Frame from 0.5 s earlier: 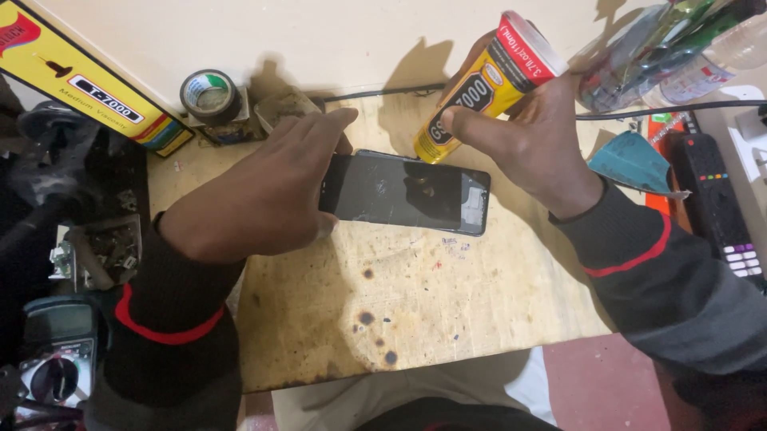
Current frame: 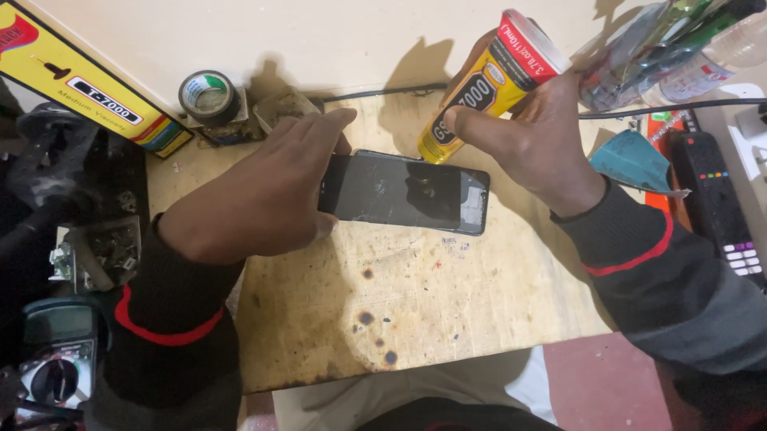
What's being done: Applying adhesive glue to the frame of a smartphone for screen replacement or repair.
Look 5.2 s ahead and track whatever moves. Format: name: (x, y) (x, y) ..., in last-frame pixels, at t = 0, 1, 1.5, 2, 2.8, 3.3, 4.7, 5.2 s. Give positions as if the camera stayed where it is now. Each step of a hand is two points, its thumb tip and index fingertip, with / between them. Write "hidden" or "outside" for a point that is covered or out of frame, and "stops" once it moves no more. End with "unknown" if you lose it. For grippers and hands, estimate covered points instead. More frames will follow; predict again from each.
yellow glue tube: (488, 85) (487, 87) (505, 84) (516, 84) (514, 87) (513, 89) (520, 91) (521, 90)
left hand: (328, 224)/(351, 120) (332, 226)/(351, 116) (331, 225)/(351, 117) (306, 214)/(359, 127) (332, 226)/(359, 120) stops
right hand: (445, 110)/(466, 74) (443, 109)/(467, 91) (462, 104)/(485, 74) (475, 103)/(500, 78) (467, 109)/(493, 80) (468, 111)/(491, 81) (475, 110)/(500, 99) (473, 110)/(498, 93)

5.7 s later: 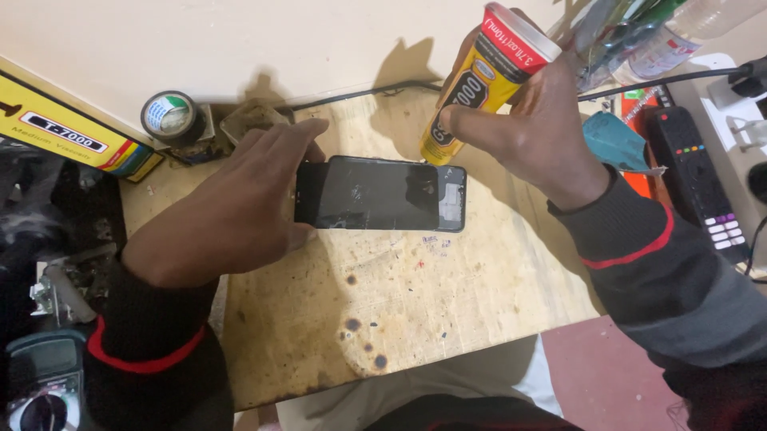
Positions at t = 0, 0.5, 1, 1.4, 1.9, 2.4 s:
yellow glue tube: (484, 83) (485, 83) (486, 85) (489, 83) (492, 82) (504, 43)
right hand: (438, 104)/(461, 88) (439, 108)/(470, 91) (443, 109)/(472, 92) (447, 109)/(475, 95) (448, 107)/(475, 92) (525, 18)/(525, 23)

